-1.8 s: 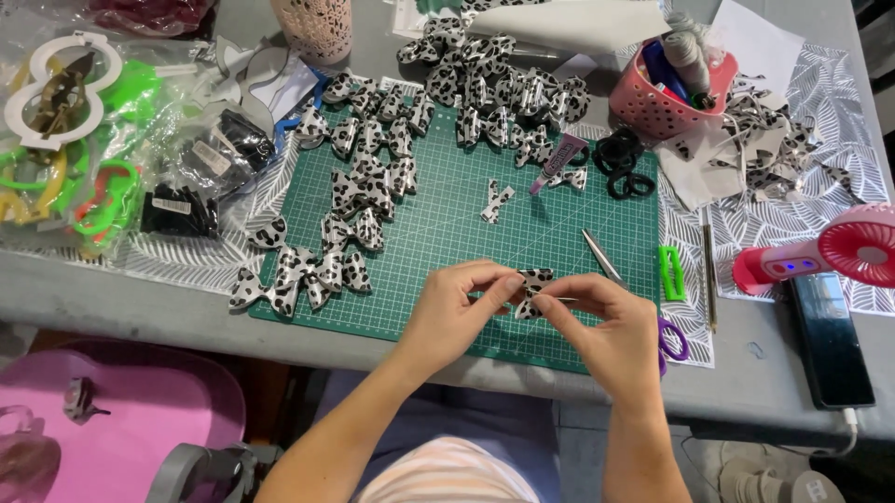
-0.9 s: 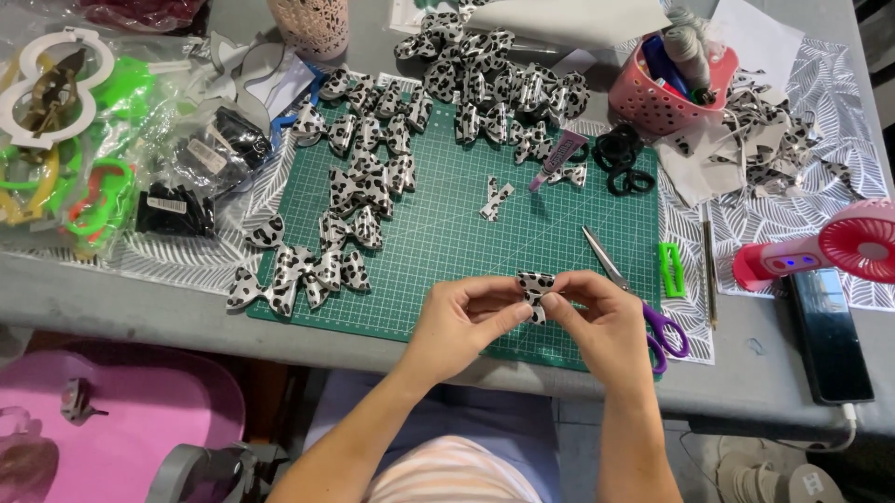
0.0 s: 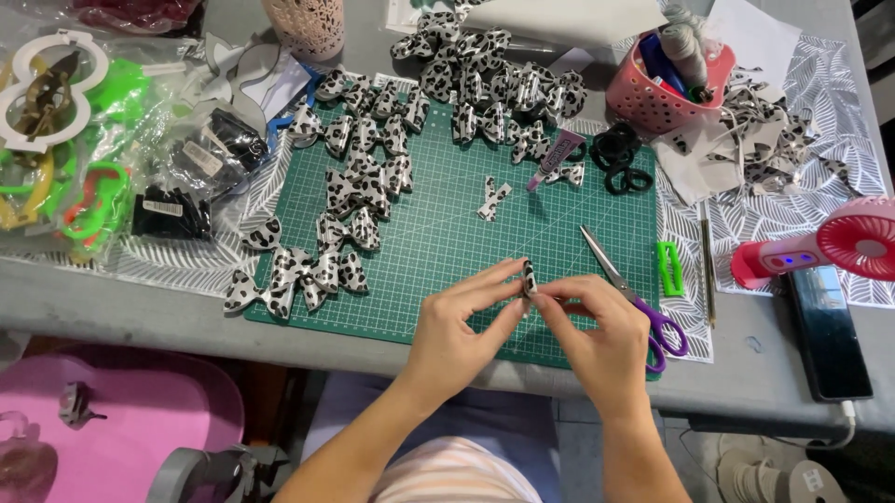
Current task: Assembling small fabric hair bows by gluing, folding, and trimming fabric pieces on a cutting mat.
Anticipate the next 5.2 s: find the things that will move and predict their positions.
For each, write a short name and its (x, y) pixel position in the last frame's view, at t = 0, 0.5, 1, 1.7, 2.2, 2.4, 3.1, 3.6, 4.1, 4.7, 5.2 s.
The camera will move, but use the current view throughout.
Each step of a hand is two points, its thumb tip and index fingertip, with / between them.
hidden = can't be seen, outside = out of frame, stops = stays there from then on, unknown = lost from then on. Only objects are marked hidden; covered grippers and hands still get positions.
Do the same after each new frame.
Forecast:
small leopard-print bow with clip: (529, 282) (528, 280) (529, 280) (531, 293) (531, 304) (526, 305) (520, 297) (522, 289) (532, 295) (542, 299) (540, 294)
purple-handled scissors: (631, 295) (631, 295) (631, 295) (631, 295) (631, 295) (631, 295) (626, 299) (598, 384) (555, 366) (553, 358) (557, 355)
left hand: (526, 303)/(531, 281) (515, 297)/(523, 278) (516, 294)/(526, 278) (528, 308)/(535, 290) (532, 323)/(537, 302) (523, 323)/(527, 299) (516, 309)/(514, 291) (519, 300)/(515, 278) (533, 310)/(528, 293) (541, 316)/(533, 297) (544, 307)/(542, 295)
right hand: (537, 292)/(539, 289) (533, 292)/(535, 289) (530, 289)/(536, 288) (537, 302)/(540, 295) (539, 317)/(563, 283) (550, 322)/(572, 268) (653, 350)/(648, 298) (570, 435)/(593, 424) (539, 417)/(557, 400) (532, 404)/(548, 392) (530, 388)/(553, 398)

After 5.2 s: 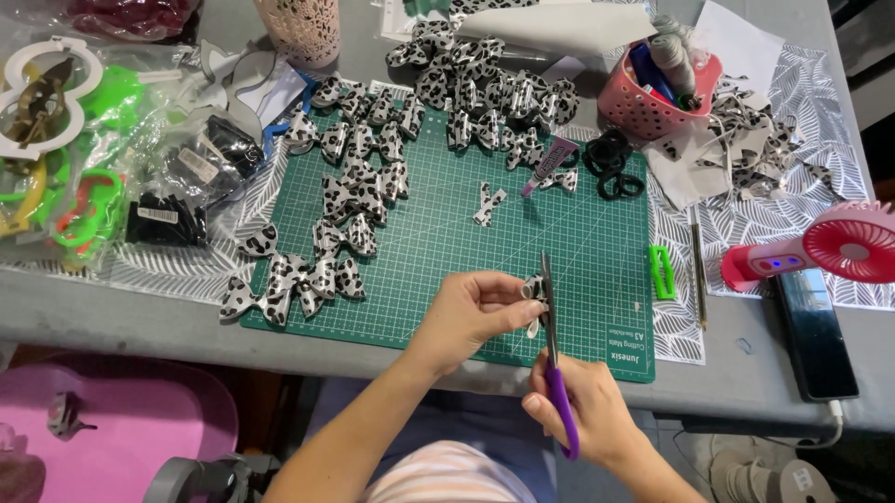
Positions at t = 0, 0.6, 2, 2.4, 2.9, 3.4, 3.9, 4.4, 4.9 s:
small leopard-print bow with clip: (534, 300) (446, 311) (458, 304) (462, 323) (484, 381) (490, 392) (495, 399) (500, 402) (502, 405)
purple-handled scissors: (552, 362) (616, 295) (577, 280) stops
pink glue tube: (552, 162) (552, 162) (546, 163) (624, 202) (592, 319) (572, 334) (570, 338) (575, 346) (587, 351)
left hand: (538, 313)/(536, 301) (454, 319)/(463, 305) (470, 316)/(468, 291) (477, 336)/(470, 313) (486, 370)/(486, 359) (489, 370)/(494, 373) (488, 373)/(498, 377) (494, 374)/(503, 382) (485, 387)/(505, 391)
right hand: (526, 394)/(548, 403) (602, 287)/(607, 274) (530, 183)/(535, 160) (637, 196)/(637, 179) (643, 308)/(630, 292) (623, 308)/(601, 308) (617, 311)/(595, 312) (622, 323)/(601, 320) (640, 332)/(617, 324)

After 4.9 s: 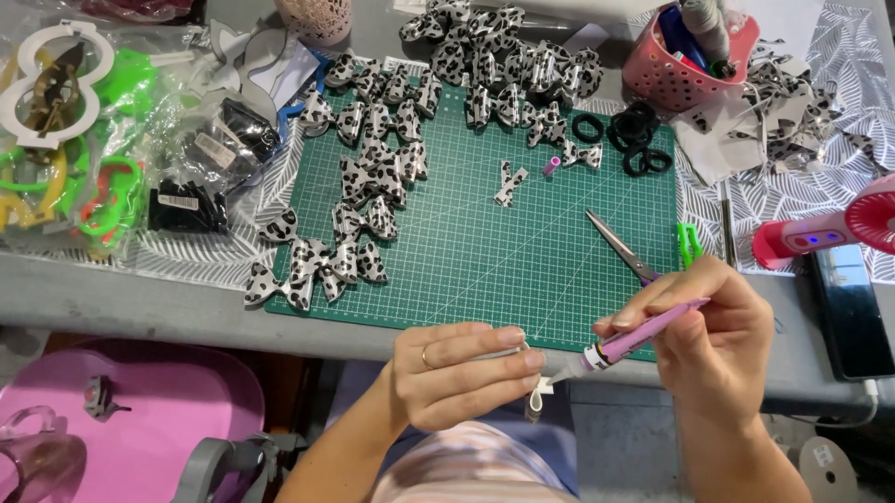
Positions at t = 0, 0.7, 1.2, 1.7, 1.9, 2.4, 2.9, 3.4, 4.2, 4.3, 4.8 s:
small leopard-print bow with clip: (537, 391) (536, 397) (539, 400) (538, 399) (491, 361) (472, 302) (480, 298) (493, 309) (504, 318) (504, 317) (505, 300)
pink glue tube: (635, 338) (636, 343) (635, 346) (634, 318) (643, 192) (588, 137) (582, 141) stops
left hand: (520, 373)/(540, 378) (524, 377)/(541, 384) (522, 378)/(543, 387) (523, 376)/(541, 386) (505, 361)/(493, 338) (476, 311)/(486, 291) (492, 309)/(492, 287) (492, 325)/(492, 289) (503, 336)/(500, 317) (504, 334)/(501, 312) (500, 306)/(500, 303)
right hand: (685, 316)/(657, 307) (684, 321)/(660, 308) (687, 324)/(666, 312) (678, 297)/(654, 291) (680, 176)/(669, 167) (611, 121)/(607, 111) (584, 130)/(592, 110) (534, 310)/(508, 306) (527, 328)/(529, 339) (526, 328)/(526, 338) (527, 314)/(523, 321)

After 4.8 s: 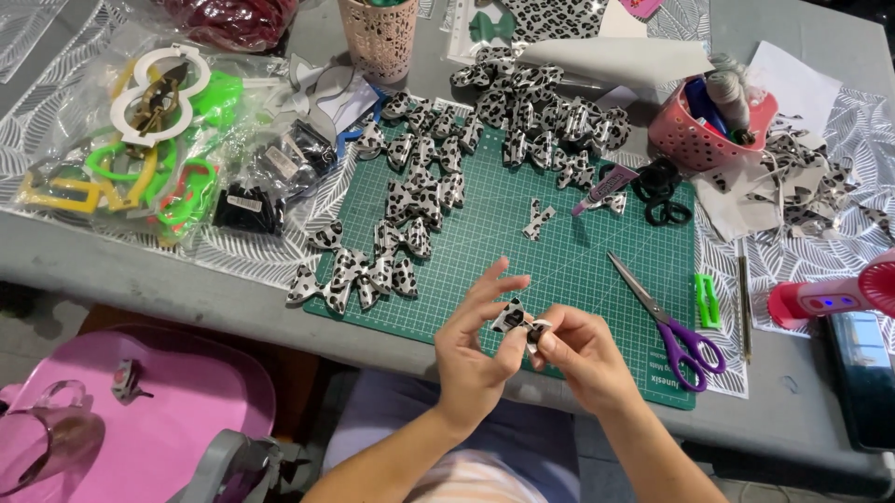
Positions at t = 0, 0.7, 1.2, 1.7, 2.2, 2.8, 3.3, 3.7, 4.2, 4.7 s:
small leopard-print bow with clip: (522, 326) (528, 323) (527, 324) (531, 331) (531, 336) (551, 344) (546, 321) (575, 167) stops
left hand: (520, 326)/(521, 323) (512, 334)/(535, 296) (537, 326)/(542, 316) (533, 334)/(538, 319) (544, 349)/(547, 332) (526, 325)/(553, 319) (551, 331)/(545, 316) (462, 337)/(476, 353) (398, 352)/(398, 349) (345, 280)/(355, 258)
right hand: (542, 339)/(538, 346) (545, 338)/(544, 337) (543, 345)/(546, 338) (548, 352)/(553, 344) (549, 352)/(553, 344) (575, 357)/(578, 341) (551, 331)/(560, 310) (692, 177)/(708, 163) (680, 164)/(688, 153) (626, 403)/(632, 397)

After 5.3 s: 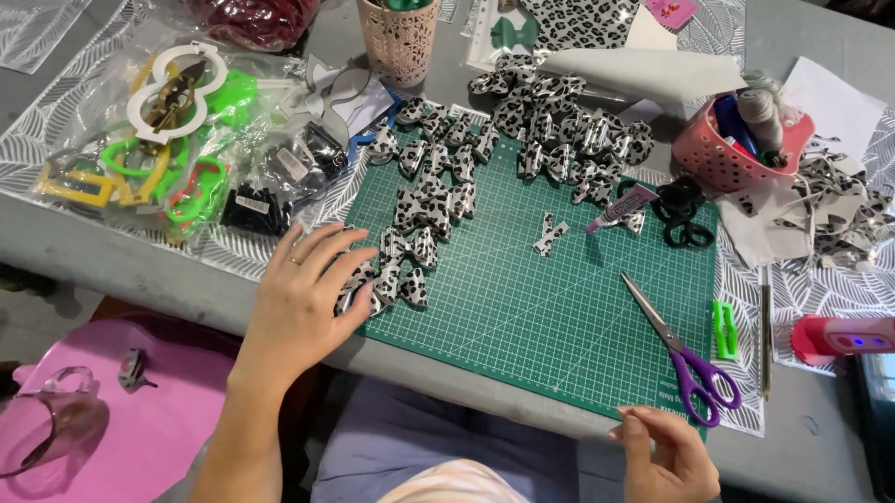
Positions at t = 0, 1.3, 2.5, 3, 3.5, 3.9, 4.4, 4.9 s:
pink glue tube: (625, 205) (625, 205) (748, 263) (645, 354) (605, 353) stops
large leopard-print bow: (408, 247) (539, 354) stops
left hand: (369, 280)/(373, 254) (548, 354)/(540, 328) (612, 228)/(601, 196) (575, 448)/(565, 357) (575, 452)/(567, 357) (576, 453)/(567, 356) (575, 454)/(569, 356) (576, 456)/(573, 361)
right hand: (636, 415)/(636, 410) (565, 348)/(562, 335) (797, 262)/(785, 259) (689, 351)/(682, 347) (635, 353)/(629, 347) stops

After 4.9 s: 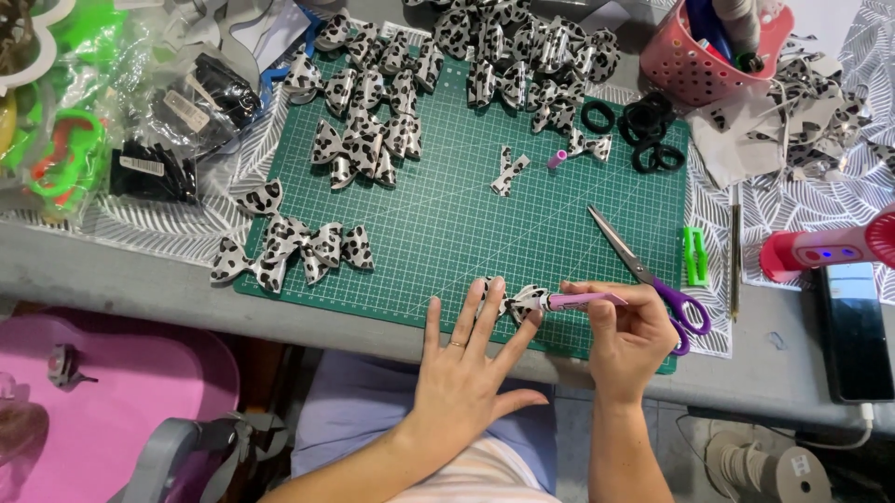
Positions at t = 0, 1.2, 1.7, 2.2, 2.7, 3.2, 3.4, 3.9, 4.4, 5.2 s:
pink glue tube: (571, 300) (629, 120) (588, 137) stops
large leopard-print bow: (509, 303) (516, 275) (519, 279) stops
black hair tie: (597, 117) (597, 117) hidden hidden hidden hidden hidden (560, 250) (529, 271) (520, 273)
left hand: (551, 403)/(541, 310) (551, 379)/(548, 282) (551, 369)/(536, 279) (501, 329)/(494, 292) (496, 308)/(496, 287) (494, 296)/(495, 278) (523, 279)/(526, 253) (553, 252)/(556, 248) (511, 266)/(510, 270) (499, 269)/(502, 267)
right hand: (600, 300)/(598, 296) (658, 104)/(663, 94) (605, 125)/(606, 111) (666, 79)/(666, 79) (606, 103)/(623, 96) (600, 100)/(616, 103) (681, 130)/(693, 123) (567, 251)/(580, 235) (538, 275)/(549, 268) (530, 277)/(540, 272)

